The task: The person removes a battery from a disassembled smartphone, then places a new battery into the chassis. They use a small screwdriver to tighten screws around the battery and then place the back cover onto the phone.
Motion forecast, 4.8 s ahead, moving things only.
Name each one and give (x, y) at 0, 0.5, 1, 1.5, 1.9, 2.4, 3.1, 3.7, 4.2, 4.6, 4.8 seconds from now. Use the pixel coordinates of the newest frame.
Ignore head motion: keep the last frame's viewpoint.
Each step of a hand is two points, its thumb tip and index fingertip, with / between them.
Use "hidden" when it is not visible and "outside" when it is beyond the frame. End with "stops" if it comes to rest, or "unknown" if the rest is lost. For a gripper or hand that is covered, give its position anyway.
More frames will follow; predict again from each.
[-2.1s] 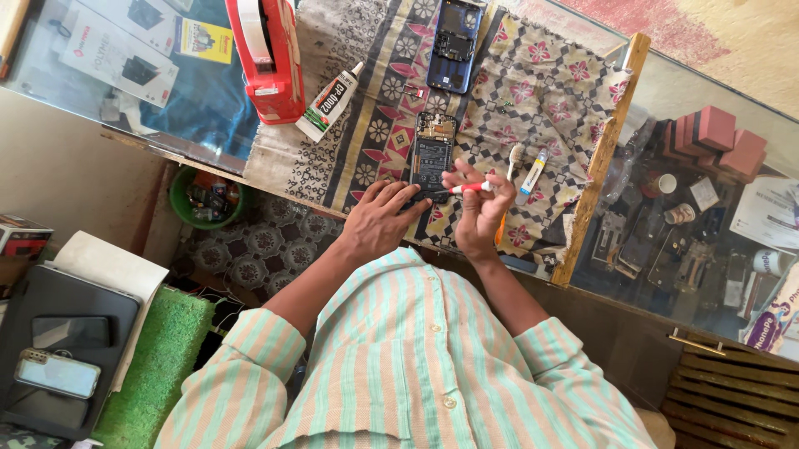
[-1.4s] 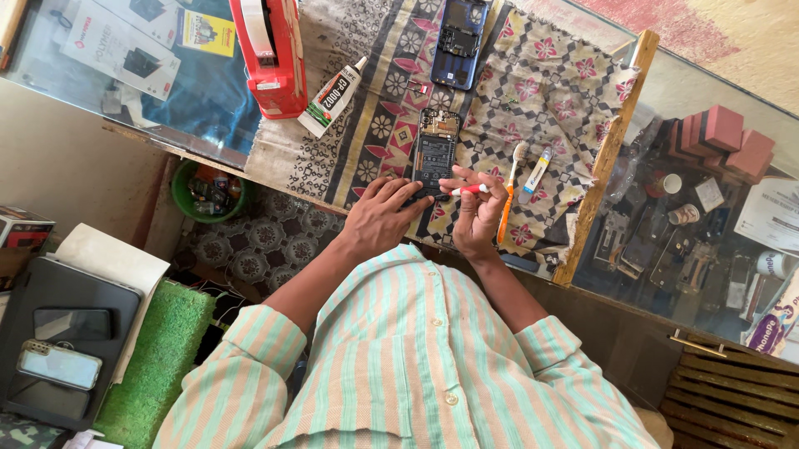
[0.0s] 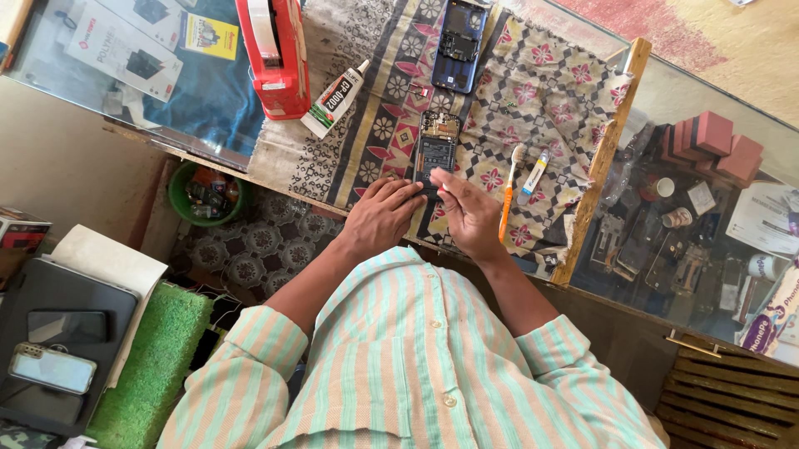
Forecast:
small red and white screwdriver: (443, 187) (444, 187) (446, 186) (547, 117) (515, 95) (508, 93) (437, 193) (442, 193) (462, 175) (454, 189) (453, 189)
right hand: (439, 193)/(440, 175) (437, 190)/(441, 175) (439, 192)/(445, 176) (534, 105)/(538, 94) (496, 87)/(500, 89) (496, 87)/(506, 85) (432, 197)/(428, 190) (438, 193)/(428, 188) (465, 167)/(469, 148) (457, 186)/(468, 177) (455, 186)/(466, 176)

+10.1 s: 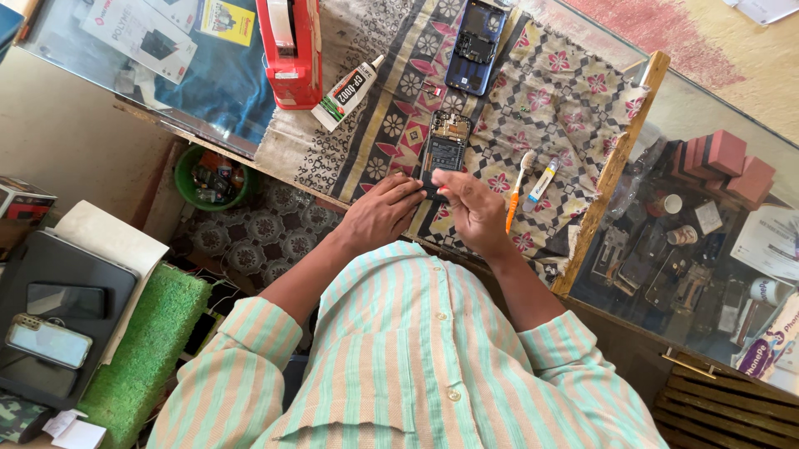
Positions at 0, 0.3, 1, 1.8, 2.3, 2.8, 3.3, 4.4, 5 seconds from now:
small red and white screwdriver: (443, 188) (445, 185) (450, 188) (448, 193) (448, 192) (582, 114) (537, 106) (433, 176) (428, 176)
left hand: (413, 213)/(423, 192) (415, 213)/(422, 194) (415, 211)/(421, 194) (413, 214)/(423, 191) (412, 213)/(423, 190) (430, 223)/(435, 196) (423, 225)/(423, 200) stops
right hand: (442, 189)/(438, 170) (445, 186)/(440, 171) (436, 192)/(440, 173) (436, 194)/(437, 176) (441, 192)/(443, 178) (563, 104)/(564, 94) (524, 100)/(523, 98) (428, 184)/(426, 178) (427, 184)/(426, 178)

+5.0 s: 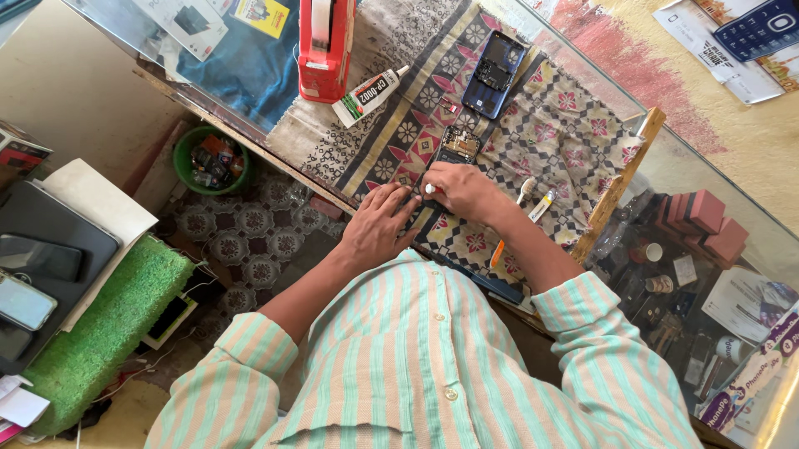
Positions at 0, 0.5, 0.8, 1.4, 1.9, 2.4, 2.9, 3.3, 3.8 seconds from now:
small red and white screwdriver: (431, 190) (468, 158) (462, 181) (453, 187) (451, 187) (428, 190) (430, 184) (429, 188) (429, 193)
right hand: (428, 197)/(428, 190) (458, 169)/(453, 137) (467, 176)/(473, 161) (455, 185)/(465, 169) (453, 184)/(463, 167) (422, 193)/(422, 175) (431, 186)/(425, 171) (431, 186)/(427, 173) (426, 191)/(422, 178)

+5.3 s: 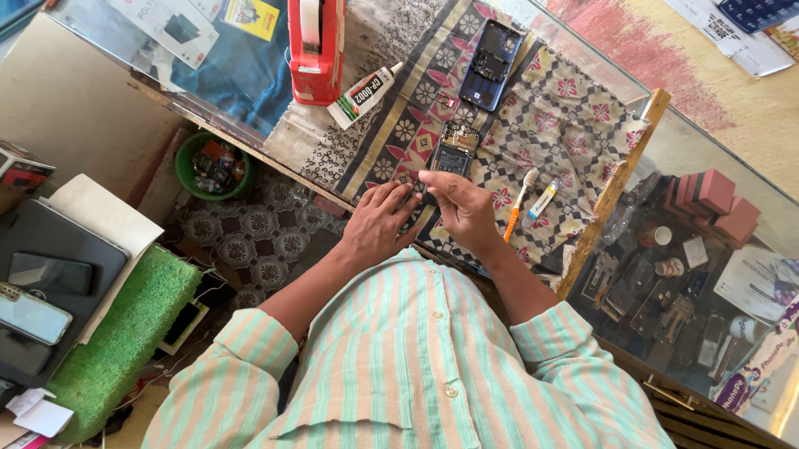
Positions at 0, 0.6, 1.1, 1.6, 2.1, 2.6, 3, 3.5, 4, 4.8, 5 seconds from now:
small red and white screwdriver: (428, 186) (491, 159) (580, 132) (540, 129) (546, 129) (520, 170) (493, 201) (486, 212) (479, 220) (483, 203) (478, 204)
left hand: (420, 229)/(416, 195) (422, 227)/(426, 191) (444, 238)/(456, 203) (440, 240)/(445, 193) (427, 232)/(423, 200) (431, 235)/(433, 206) (441, 227)/(447, 206) (459, 197)/(463, 192) (456, 194)/(465, 189) (433, 221)/(443, 207) (431, 226)/(447, 208)
right hand: (431, 188)/(425, 173) (485, 162)/(493, 134) (569, 125)/(570, 114) (535, 121)/(531, 120) (538, 128)/(544, 129) (515, 173)/(515, 184) (477, 202)/(479, 200) (470, 197)/(471, 191) (468, 199)/(471, 192) (464, 204)/(464, 200) (461, 208)/(463, 203)

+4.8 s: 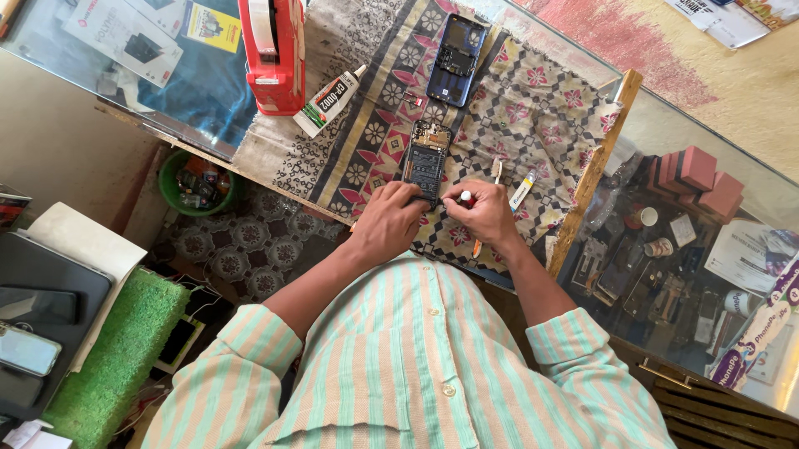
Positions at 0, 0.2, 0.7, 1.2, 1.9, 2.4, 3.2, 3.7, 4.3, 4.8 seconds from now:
small red and white screwdriver: (466, 197) (461, 199) (454, 211) (456, 207) (474, 194) (461, 196) (469, 195) stops
right hand: (446, 200)/(447, 196) (444, 204)/(445, 199) (443, 209)/(438, 201) (443, 207)/(439, 198) (473, 192)/(481, 178) (461, 196)/(468, 185) (470, 194)/(478, 180) (474, 190)/(482, 177) (477, 187)/(486, 172) (477, 187)/(487, 171)

